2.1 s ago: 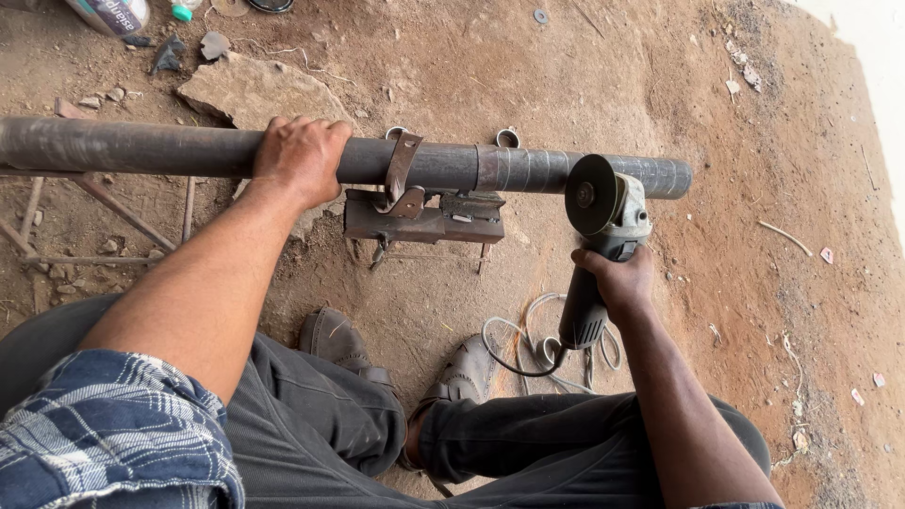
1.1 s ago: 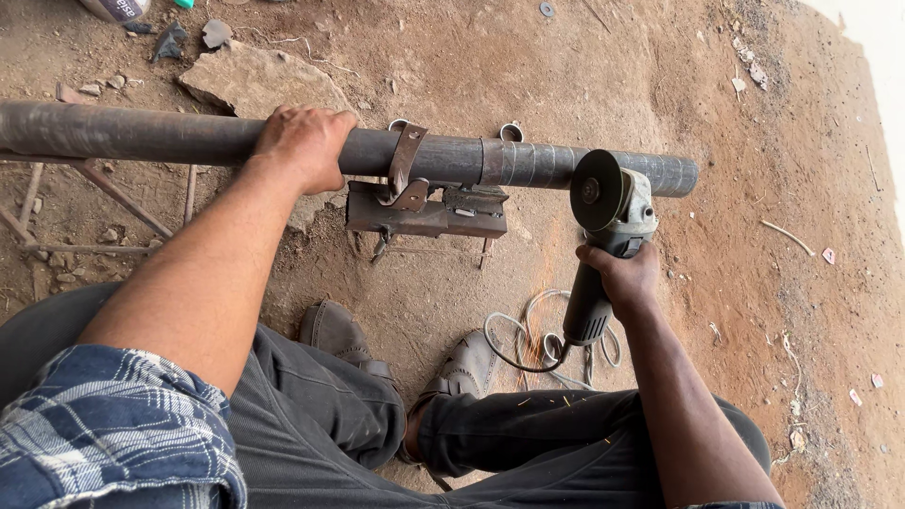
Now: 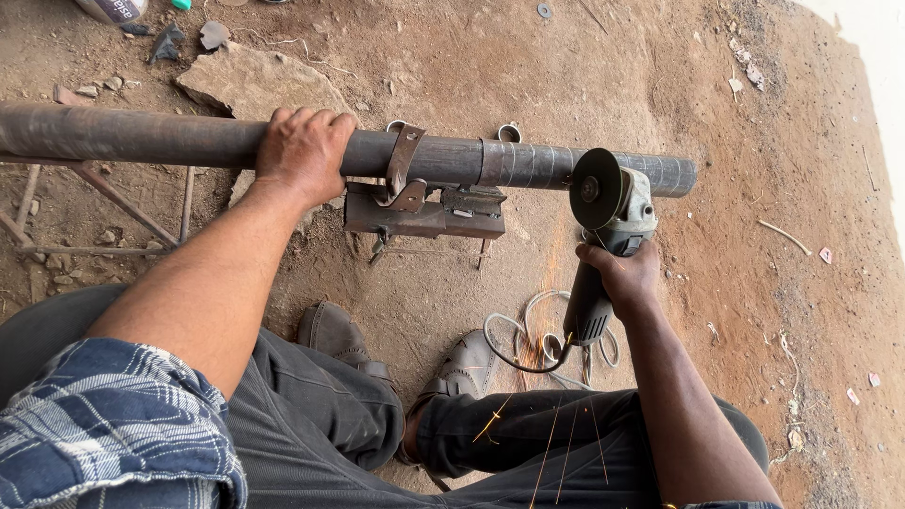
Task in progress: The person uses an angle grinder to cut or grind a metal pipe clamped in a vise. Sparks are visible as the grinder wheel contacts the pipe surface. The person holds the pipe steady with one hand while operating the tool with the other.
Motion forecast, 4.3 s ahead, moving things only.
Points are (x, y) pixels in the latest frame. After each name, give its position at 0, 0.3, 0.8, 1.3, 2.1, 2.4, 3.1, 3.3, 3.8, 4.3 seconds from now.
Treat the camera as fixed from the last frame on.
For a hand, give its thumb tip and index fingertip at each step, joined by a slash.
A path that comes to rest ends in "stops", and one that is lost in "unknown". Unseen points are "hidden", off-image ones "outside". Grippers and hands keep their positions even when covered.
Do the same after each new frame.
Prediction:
left hand: (327, 175)/(342, 131) (326, 173)/(342, 137) (324, 159)/(345, 125) (325, 173)/(344, 132) (321, 165)/(344, 129) (327, 174)/(347, 122) (326, 172)/(345, 132) (324, 171)/(343, 137) (323, 156)/(345, 127) (329, 178)/(341, 140)

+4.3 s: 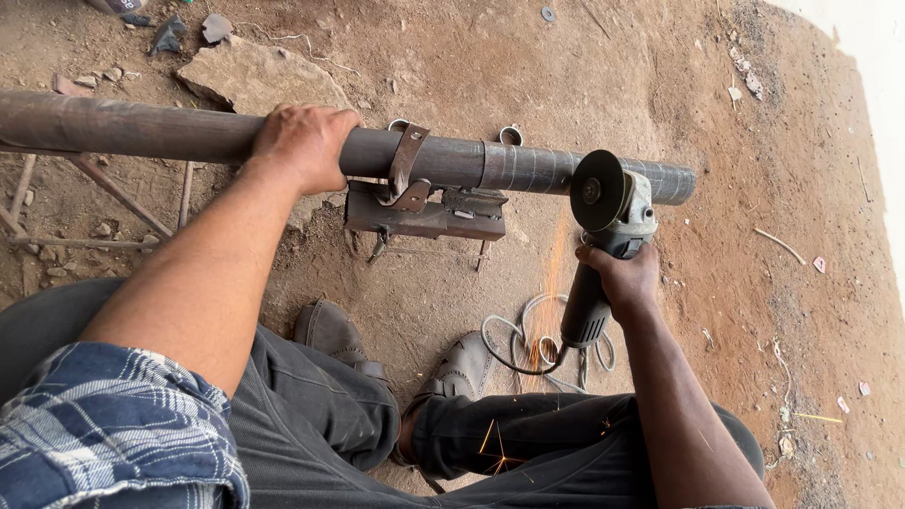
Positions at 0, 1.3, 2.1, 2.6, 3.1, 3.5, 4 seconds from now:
left hand: (330, 175)/(344, 137) (325, 159)/(339, 134) (325, 158)/(345, 125) (329, 166)/(344, 137) (321, 158)/(341, 133) (330, 169)/(347, 133) (323, 162)/(342, 132)

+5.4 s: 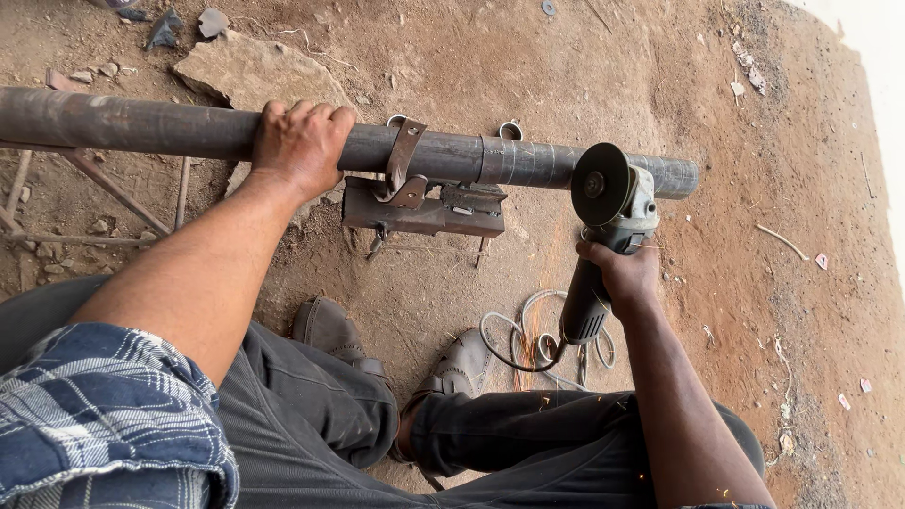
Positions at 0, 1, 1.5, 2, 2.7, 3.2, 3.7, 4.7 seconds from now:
left hand: (316, 153)/(338, 126) (322, 159)/(341, 130) (329, 169)/(343, 123) (326, 169)/(344, 128) (323, 164)/(346, 119) (330, 171)/(350, 124) (323, 158)/(345, 119) (322, 157)/(344, 123)

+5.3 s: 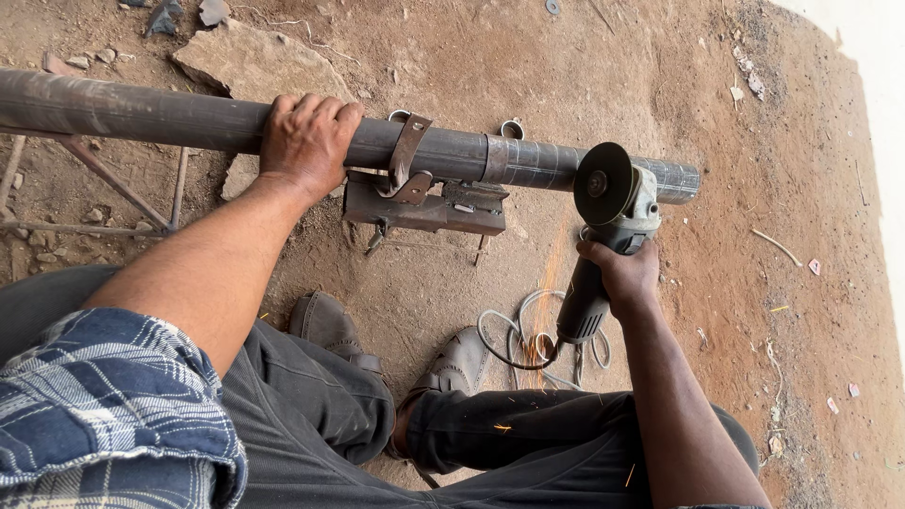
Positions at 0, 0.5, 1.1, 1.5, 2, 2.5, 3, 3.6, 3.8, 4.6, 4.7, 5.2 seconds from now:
angle grinder: (608, 232) (629, 232) (627, 231) (619, 232) (600, 228) (611, 232) stops
left hand: (322, 141)/(354, 106) (324, 153)/(353, 110) (331, 169)/(353, 111) (292, 172)/(301, 121) (312, 170)/(320, 120) (330, 182)/(342, 114) (329, 173)/(340, 116) (330, 173)/(341, 116) (330, 174)/(338, 119) (325, 165)/(335, 123) (325, 167)/(336, 120) (319, 160)/(336, 115)
right hand: (583, 251)/(595, 238) (604, 241)/(623, 232) (604, 241)/(625, 233) (596, 241)/(610, 235) (573, 246)/(590, 232) (586, 246)/(602, 236) (581, 254)/(594, 240) stops

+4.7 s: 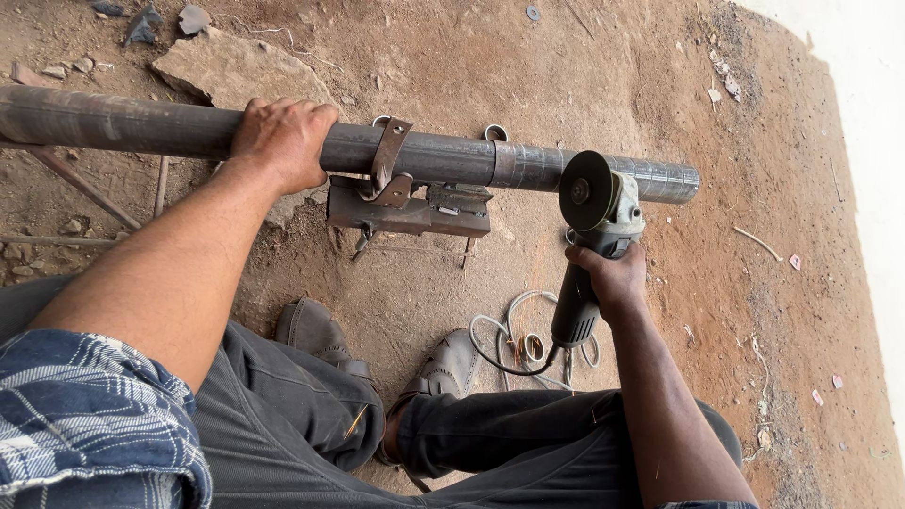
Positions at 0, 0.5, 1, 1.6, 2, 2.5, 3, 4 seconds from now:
left hand: (314, 177)/(323, 130) (308, 170)/(323, 125) (304, 162)/(324, 123) (310, 168)/(324, 132) (300, 157)/(322, 126) (305, 162)/(324, 125) (307, 171)/(319, 133) (317, 178)/(330, 125)

